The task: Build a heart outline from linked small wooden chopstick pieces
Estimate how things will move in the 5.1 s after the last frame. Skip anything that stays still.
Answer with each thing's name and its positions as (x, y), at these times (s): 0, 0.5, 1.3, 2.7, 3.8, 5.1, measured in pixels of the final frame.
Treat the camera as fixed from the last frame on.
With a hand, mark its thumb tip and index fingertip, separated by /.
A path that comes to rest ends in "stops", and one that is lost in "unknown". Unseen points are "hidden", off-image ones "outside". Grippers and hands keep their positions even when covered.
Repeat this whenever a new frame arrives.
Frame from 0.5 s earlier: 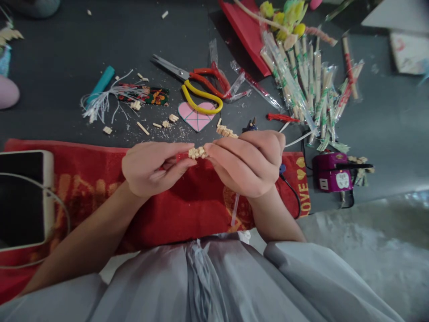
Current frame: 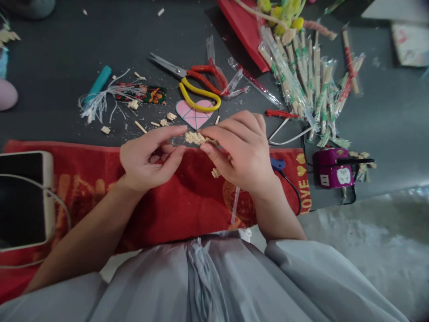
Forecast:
left hand: (182, 145)/(187, 129) (187, 143)/(189, 137) (191, 144)/(188, 138) (167, 136)/(176, 136) (171, 137)/(180, 144) (153, 130)/(162, 127)
right hand: (199, 145)/(195, 136) (193, 148)/(194, 146) (199, 145)/(196, 146) (217, 146)/(218, 155) (220, 197)/(222, 203) (208, 168)/(215, 173)

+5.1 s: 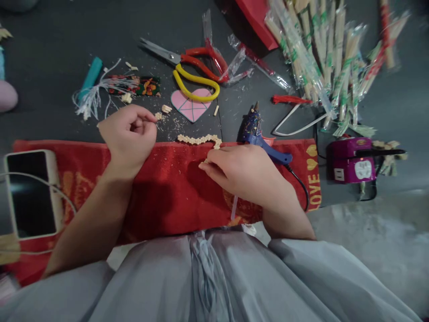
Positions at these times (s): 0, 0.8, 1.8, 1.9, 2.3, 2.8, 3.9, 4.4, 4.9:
small flower-shaped wooden cluster: (102, 127) (102, 127) (102, 127) hidden hidden hidden (191, 144) (186, 143) (188, 143)
left hand: (146, 124)/(156, 121) (161, 130)/(167, 128) (139, 124)/(147, 119) (123, 117)/(130, 111) (114, 126)/(113, 120) (114, 115)/(122, 115) (191, 154)/(186, 133) (188, 157)/(180, 139) (186, 155)/(182, 138)
right hand: (204, 163)/(213, 168) (195, 155)/(207, 160) (194, 153)/(203, 160) (194, 153)/(203, 160) (194, 153)/(201, 158) (224, 126)/(229, 144) (183, 157)/(181, 144) (186, 155)/(187, 146) (188, 156)/(187, 151)

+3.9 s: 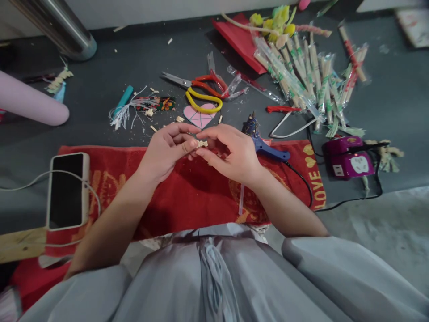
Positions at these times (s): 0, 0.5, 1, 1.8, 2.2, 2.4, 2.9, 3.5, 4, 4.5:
small flower-shaped wooden cluster: (202, 144) (198, 142) (199, 142) (200, 143) (188, 148) (182, 143) (185, 145) (185, 147) stops
left hand: (204, 142)/(198, 133) (201, 148)/(196, 131) (199, 147)/(197, 132) (198, 148)/(202, 141) (183, 152)/(186, 149) (179, 147)/(181, 144) (184, 142)/(184, 140) (186, 142)/(183, 141) (186, 145)/(184, 144) (186, 141)/(184, 143)
right hand: (196, 149)/(194, 140) (199, 147)/(200, 140) (201, 147)/(200, 143) (203, 145)/(198, 144) (198, 157)/(202, 161) (198, 164)/(204, 168) (202, 160)/(207, 172) (204, 158)/(208, 170) (202, 161)/(206, 173) (202, 162)/(208, 174)

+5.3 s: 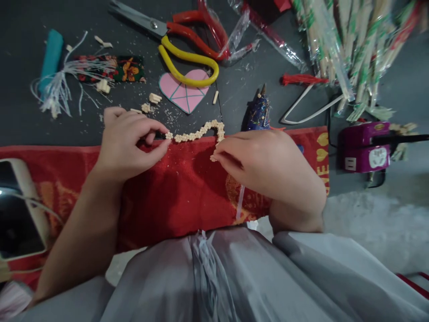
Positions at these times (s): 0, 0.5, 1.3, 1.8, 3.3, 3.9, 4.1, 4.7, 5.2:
small flower-shaped wooden cluster: (169, 136) (166, 140) (183, 163) (186, 165) (181, 158) (178, 156) (178, 156) (179, 156) (184, 161)
left hand: (168, 135)/(165, 135) (167, 142)/(162, 139) (179, 164)/(183, 163) (181, 167)/(182, 164) (178, 159)/(181, 158) (176, 157)/(181, 155) (176, 156)/(180, 154) (177, 157)/(180, 155) (182, 163)/(186, 160)
right hand: (223, 152)/(225, 161) (223, 153)/(216, 160) (219, 158)/(203, 144) (219, 158)/(201, 140) stops

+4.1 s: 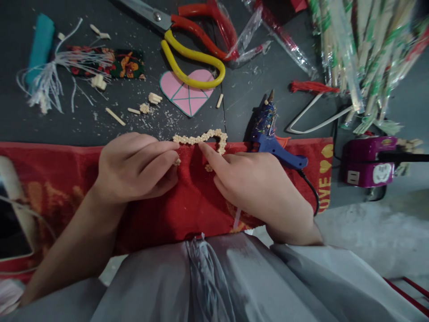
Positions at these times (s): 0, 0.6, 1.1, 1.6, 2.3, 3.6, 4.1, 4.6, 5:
small flower-shaped wooden cluster: (177, 162) (178, 162) (183, 168) stops
left hand: (175, 162)/(179, 161) (175, 163)/(179, 162) (180, 170)/(185, 167) (182, 170)/(186, 167) (182, 171)/(185, 168) (182, 170)/(187, 168) stops

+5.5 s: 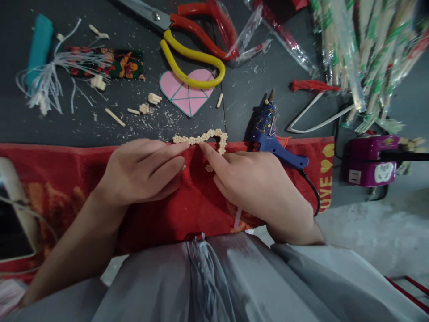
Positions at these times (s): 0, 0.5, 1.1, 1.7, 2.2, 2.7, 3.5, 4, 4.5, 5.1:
small flower-shaped wooden cluster: (184, 166) (182, 165) (182, 166) (177, 162) stops
left hand: (179, 169)/(185, 166) (178, 166)/(183, 164) (178, 167)/(183, 164) (173, 164)/(181, 161) (172, 163)/(181, 161) (172, 163)/(180, 160) (172, 163)/(180, 160) (172, 164)/(181, 161) (171, 165)/(184, 157) (172, 163)/(179, 160)
right hand: (220, 164)/(201, 144) (221, 164)/(204, 145) (224, 163)/(205, 140) (225, 163)/(205, 140) (225, 164)/(205, 141) (229, 160)/(211, 137) (229, 161)/(211, 134) (229, 164)/(210, 135) (230, 164)/(210, 136) (233, 161)/(217, 133)

